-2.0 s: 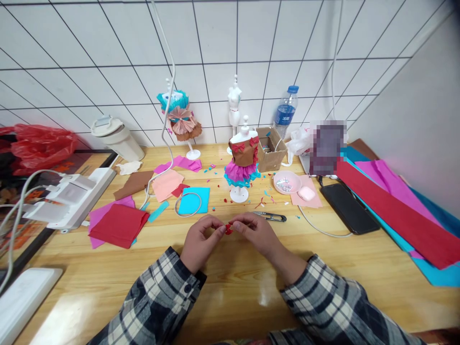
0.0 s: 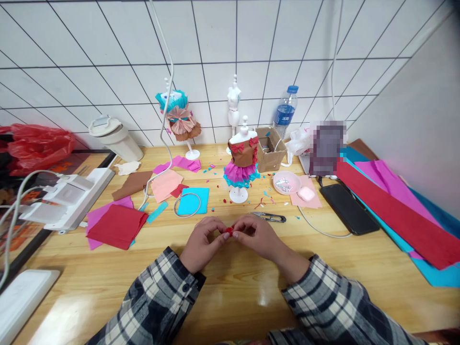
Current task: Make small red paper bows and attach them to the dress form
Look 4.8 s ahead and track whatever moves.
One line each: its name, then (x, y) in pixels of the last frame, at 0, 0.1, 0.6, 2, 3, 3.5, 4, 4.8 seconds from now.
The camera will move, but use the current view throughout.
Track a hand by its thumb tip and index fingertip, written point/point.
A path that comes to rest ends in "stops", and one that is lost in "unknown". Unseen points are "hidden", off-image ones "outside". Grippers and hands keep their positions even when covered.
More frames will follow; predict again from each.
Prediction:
small red paper bow: (229, 231) (228, 231) (225, 226) (225, 225) (227, 226) (226, 225) (226, 244) (229, 254)
black and silver thread snips: (270, 218) (270, 218) (266, 216) (238, 230) (237, 232) (237, 231) (242, 241) (242, 251)
left hand: (231, 233)/(229, 236) (230, 232)/(228, 236) (226, 228)/(224, 231) (226, 226)/(226, 228) (228, 228)/(227, 230) (228, 228)/(227, 230) (231, 245)/(226, 249) (229, 257)/(230, 257)
right hand: (233, 235)/(233, 236) (235, 232)/(234, 230) (271, 219)/(271, 216) (241, 231)/(243, 242) (239, 231)/(242, 245) (238, 232)/(240, 244) (243, 232)/(248, 249) (239, 242)/(249, 254)

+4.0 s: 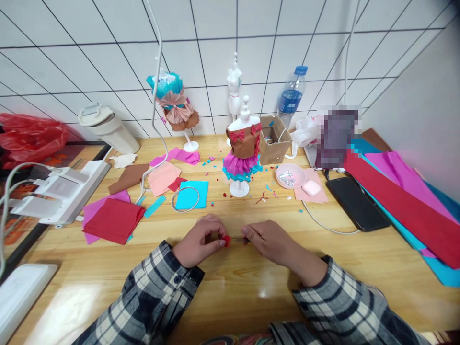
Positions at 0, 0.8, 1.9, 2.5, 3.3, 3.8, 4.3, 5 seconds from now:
small red paper bow: (226, 241) (229, 251) (229, 254) (229, 254) (230, 253) (230, 239) (229, 240) (229, 236)
black and silver thread snips: (242, 238) (242, 248) (242, 252) (242, 252) (249, 250) (259, 228) (280, 228) (280, 228)
left hand: (230, 242)/(225, 245) (229, 253)/(229, 253) (228, 257)/(228, 255) (228, 257)/(229, 254) (230, 255)/(229, 254) (232, 241)/(228, 242) (233, 245)/(230, 245) (233, 239)/(230, 238)
right hand: (243, 229)/(248, 245) (239, 238)/(249, 250) (240, 242)/(249, 250) (240, 241)/(249, 249) (247, 236)/(258, 245) (259, 219)/(265, 221) (231, 245)/(232, 241) (234, 238)/(235, 238)

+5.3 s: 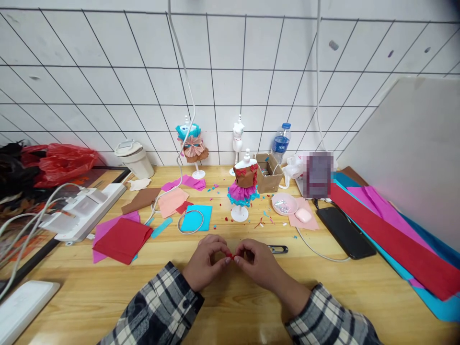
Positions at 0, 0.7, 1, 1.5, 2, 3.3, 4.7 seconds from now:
small red paper bow: (231, 256) (233, 253) (231, 251) (234, 249) stops
thin white tape roll: (190, 221) (190, 221) (190, 221) (191, 220) (194, 219) (222, 236) (219, 235)
left hand: (233, 259)/(231, 259) (233, 252)/(231, 256) (231, 253)/(231, 255) (192, 232)/(192, 226) (193, 229)/(192, 229) (224, 252)/(229, 252) (224, 248)/(228, 246)
right hand: (238, 259)/(237, 259) (237, 253)/(234, 246) (234, 255)/(233, 250) (240, 250)/(239, 252) (250, 248)/(245, 247) (230, 247)/(234, 234) (232, 244)/(231, 243)

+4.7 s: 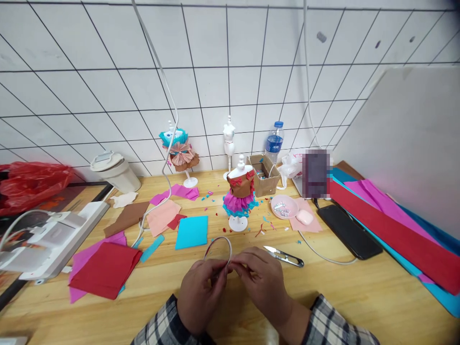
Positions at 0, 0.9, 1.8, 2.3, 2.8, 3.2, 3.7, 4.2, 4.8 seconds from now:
thin white tape roll: (218, 254) (190, 237) stops
left hand: (225, 269)/(229, 265) (197, 245)/(197, 242) (228, 272)/(230, 274) (225, 268)/(232, 267) (230, 275)/(239, 262) (230, 271)/(235, 270) (224, 269)/(229, 272) (228, 271)/(232, 275) (233, 281)/(242, 281)
right hand: (234, 265)/(232, 263) (237, 267)/(234, 271) (235, 270)/(232, 275) (243, 260)/(240, 254) (241, 266)/(234, 263) (236, 267)/(233, 269) (236, 275)/(225, 271) (236, 272)/(230, 272) (239, 258)/(244, 263)

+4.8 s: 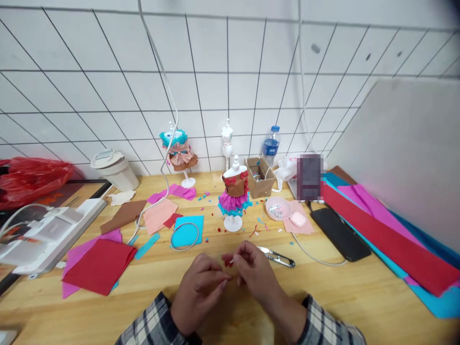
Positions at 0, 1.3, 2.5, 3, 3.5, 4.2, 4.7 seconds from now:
small pink dish of beads: (278, 208) (278, 208) (278, 208) (281, 204) (284, 200) stops
left hand: (225, 278)/(234, 278) (219, 261)/(223, 261) (218, 261)/(222, 260) (218, 260)/(223, 260) (218, 261)/(223, 261) (219, 261)/(224, 262) (215, 238)/(208, 220)
right hand: (232, 255)/(237, 261) (274, 173)/(268, 172) (276, 228)/(274, 230) (281, 223)/(269, 214) (257, 220)/(256, 206) (253, 222)/(256, 212) (250, 218)/(250, 207)

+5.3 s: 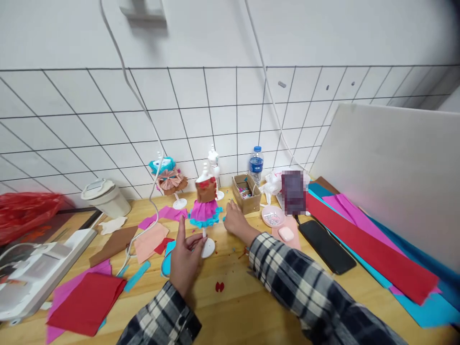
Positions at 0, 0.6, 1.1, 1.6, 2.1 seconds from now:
dress form with brown bodice and magenta skirt: (206, 204) (129, 234) (132, 240) (134, 244) (139, 240)
small magenta crepe paper piece: (172, 214) (172, 214) (172, 214) (174, 215) (181, 230)
left hand: (206, 238)/(192, 223) (156, 264)/(132, 271) unknown
right hand: (229, 217)/(229, 204) (245, 250)/(236, 239) (189, 223)/(185, 218) (190, 229)/(187, 223) (202, 246)/(196, 233)

